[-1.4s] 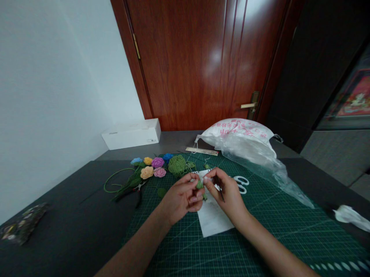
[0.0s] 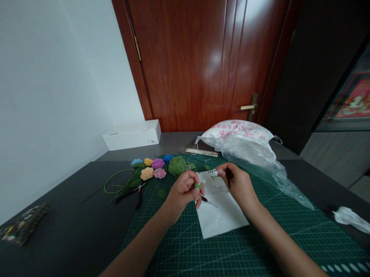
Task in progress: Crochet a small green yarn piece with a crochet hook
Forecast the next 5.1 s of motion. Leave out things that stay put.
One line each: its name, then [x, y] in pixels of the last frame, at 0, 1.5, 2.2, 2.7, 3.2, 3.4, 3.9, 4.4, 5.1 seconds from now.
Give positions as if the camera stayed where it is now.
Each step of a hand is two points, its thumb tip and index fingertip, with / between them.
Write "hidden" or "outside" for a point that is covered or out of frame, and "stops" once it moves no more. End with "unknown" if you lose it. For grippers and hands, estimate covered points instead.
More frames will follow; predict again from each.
small green crochet piece: [198, 186] [197, 185] [201, 197] [199, 189] [198, 187] [197, 186] [197, 186] [200, 191] [194, 182]
black tweezers: [228, 177] [220, 175] [215, 181] [217, 177] [218, 178] [224, 175] [220, 180] [218, 179] [221, 179]
left hand: [204, 190]/[198, 185] [200, 189]/[197, 181] [201, 201]/[208, 196] [203, 194]/[199, 187] [200, 193]/[200, 187] [198, 191]/[196, 184] [197, 190]/[195, 186] [197, 194]/[198, 191] [198, 186]/[195, 183]
right hand: [220, 172]/[217, 173] [210, 173]/[216, 180] [202, 182]/[211, 188] [208, 175]/[214, 182] [206, 178]/[211, 185] [214, 171]/[218, 179] [209, 177]/[213, 187] [208, 177]/[214, 184] [213, 176]/[216, 182]

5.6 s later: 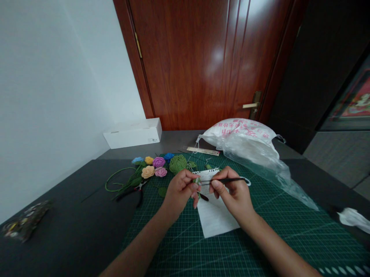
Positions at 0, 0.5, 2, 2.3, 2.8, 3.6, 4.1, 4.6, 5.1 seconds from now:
small green crochet piece: [197, 181] [197, 182] [197, 182] [197, 183] [199, 184] [197, 182] [197, 181] [199, 188] [197, 182]
right hand: [213, 179]/[214, 185] [214, 176]/[216, 187] [212, 180]/[212, 189] [214, 181]/[213, 191] [216, 176]/[219, 187] [213, 177]/[216, 185] [214, 176]/[218, 186] [209, 179]/[213, 189] [217, 172]/[220, 181]

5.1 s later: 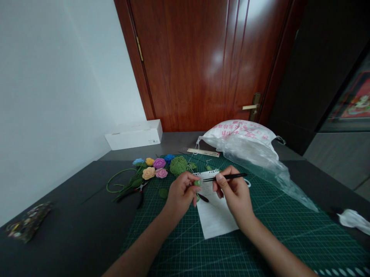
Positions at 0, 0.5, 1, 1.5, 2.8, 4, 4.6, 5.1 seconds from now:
black tweezers: [225, 178] [223, 181] [222, 178] [221, 184] [218, 188] [219, 192] [223, 191] [216, 197]
right hand: [217, 173]/[220, 182] [213, 178]/[216, 187] [213, 175]/[217, 184] [210, 182]/[211, 190] [207, 184]/[208, 196] [206, 187]/[206, 199] [212, 188]/[211, 198] [204, 191]/[206, 205]

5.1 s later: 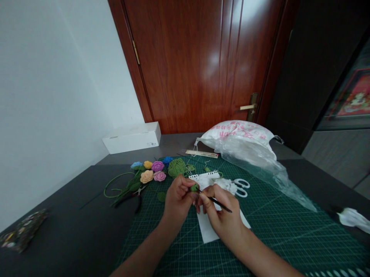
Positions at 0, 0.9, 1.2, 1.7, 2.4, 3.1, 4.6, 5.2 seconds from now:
black tweezers: [214, 200] [220, 191] [217, 193] [219, 190] [213, 196] [218, 197] [216, 207] [215, 191]
left hand: [197, 194]/[190, 189] [193, 181]/[197, 185] [189, 179]/[197, 187] [188, 178]/[196, 184] [196, 185]/[198, 194] [192, 179]/[197, 184] [201, 192]/[189, 188] [201, 191]/[193, 187]
right hand: [201, 194]/[203, 209] [210, 183]/[198, 177] [204, 186]/[202, 180] [205, 185]/[208, 192] [199, 192]/[201, 205] [205, 192]/[203, 199] [206, 201]/[200, 210] [202, 188]/[200, 189]

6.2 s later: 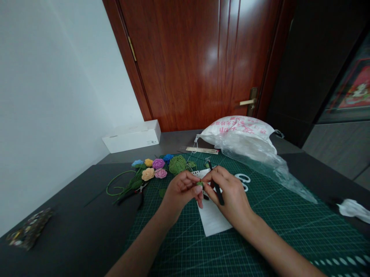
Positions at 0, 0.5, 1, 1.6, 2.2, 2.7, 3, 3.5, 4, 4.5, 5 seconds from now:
small green crochet piece: [200, 184] [202, 190] [191, 182] [192, 183] [194, 186] [195, 183] [195, 182] [196, 184] [199, 193] [192, 178] [195, 180]
black tweezers: [216, 186] [218, 180] [222, 196] [225, 196] [219, 201] [220, 191] [220, 193] [220, 195] [216, 189] [221, 187] [219, 194]
left hand: [204, 187]/[199, 184] [206, 193]/[207, 187] [195, 184]/[193, 178] [195, 184]/[196, 179] [197, 186]/[200, 183] [197, 183]/[198, 181] [197, 182]/[197, 180] [197, 184]/[198, 183] [202, 190]/[198, 191] [197, 182]/[192, 174] [200, 186]/[191, 181]
right hand: [205, 184]/[203, 186] [206, 182]/[206, 185] [210, 189]/[201, 176] [209, 193]/[211, 193] [205, 196]/[201, 201] [206, 186]/[206, 190] [207, 188]/[205, 194] [206, 191]/[203, 195] [203, 187]/[204, 198] [211, 183]/[211, 187] [206, 189]/[204, 195]

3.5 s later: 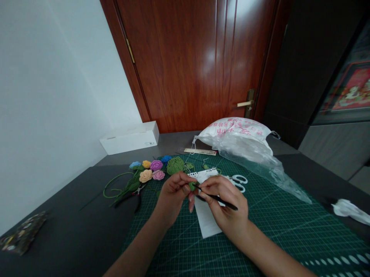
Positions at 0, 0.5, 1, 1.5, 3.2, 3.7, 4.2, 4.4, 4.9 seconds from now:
small green crochet piece: [193, 186] [196, 195] [190, 180] [193, 182] hidden [178, 138] [172, 142] [176, 141] [202, 145]
black tweezers: [216, 197] [213, 191] [218, 189] [216, 195] [212, 149] [194, 134] [204, 123] [210, 116] [218, 117]
left hand: [194, 186]/[195, 184] [199, 192]/[195, 192] [194, 184]/[189, 176] [197, 187]/[189, 182] unknown
right hand: [203, 193]/[200, 197] [200, 189]/[200, 199] [208, 184]/[207, 188] [203, 191]/[200, 197] [201, 152]/[209, 157] [181, 144]/[187, 145] [196, 131]/[201, 142] [201, 122]/[202, 133] [209, 117]/[208, 127]

